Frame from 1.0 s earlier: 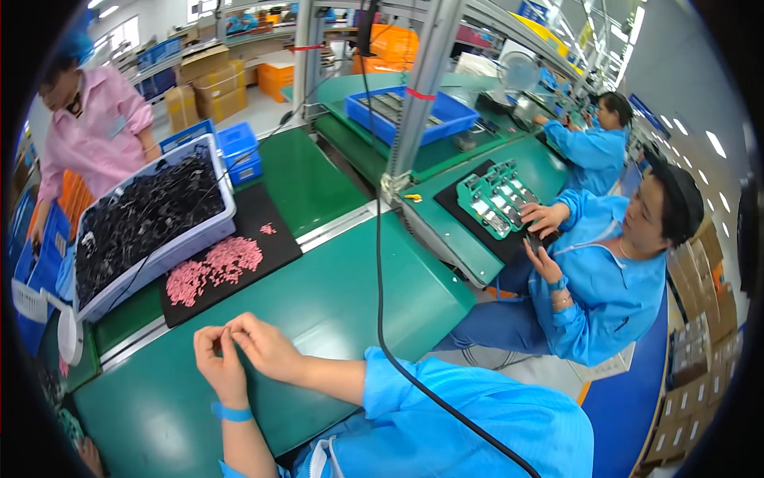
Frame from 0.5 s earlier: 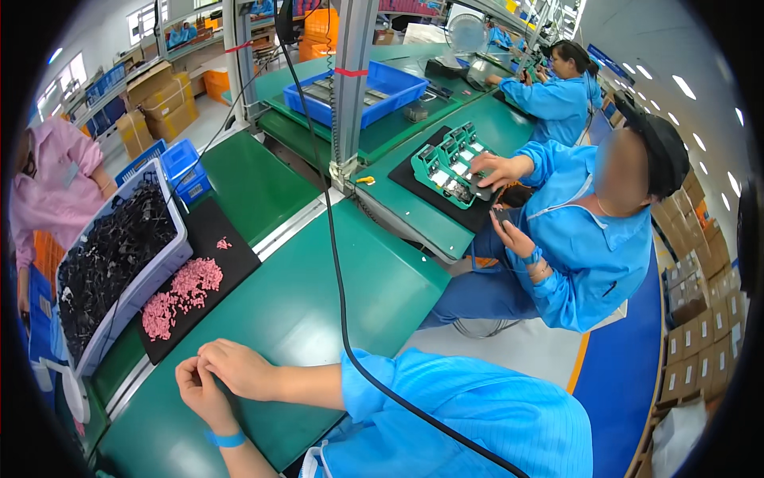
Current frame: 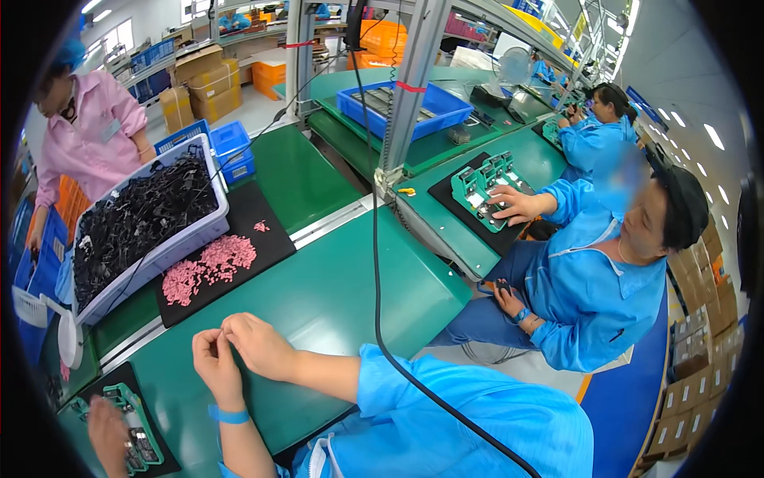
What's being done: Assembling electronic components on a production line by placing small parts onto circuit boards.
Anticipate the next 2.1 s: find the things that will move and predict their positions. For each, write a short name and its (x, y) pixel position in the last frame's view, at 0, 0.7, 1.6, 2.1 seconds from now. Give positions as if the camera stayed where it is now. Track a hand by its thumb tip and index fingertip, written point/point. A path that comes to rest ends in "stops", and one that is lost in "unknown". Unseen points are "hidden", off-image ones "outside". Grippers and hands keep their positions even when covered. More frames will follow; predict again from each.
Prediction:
black mat with four green circuit board housings: (123, 428) (123, 428) (159, 404) (237, 405)
left hand: (221, 335)/(222, 338) (175, 403)/(170, 403) (109, 423)/(110, 425) outside
right hand: (232, 336)/(230, 330) (263, 298)/(264, 295) (247, 342)/(246, 342) (264, 313)/(264, 313)

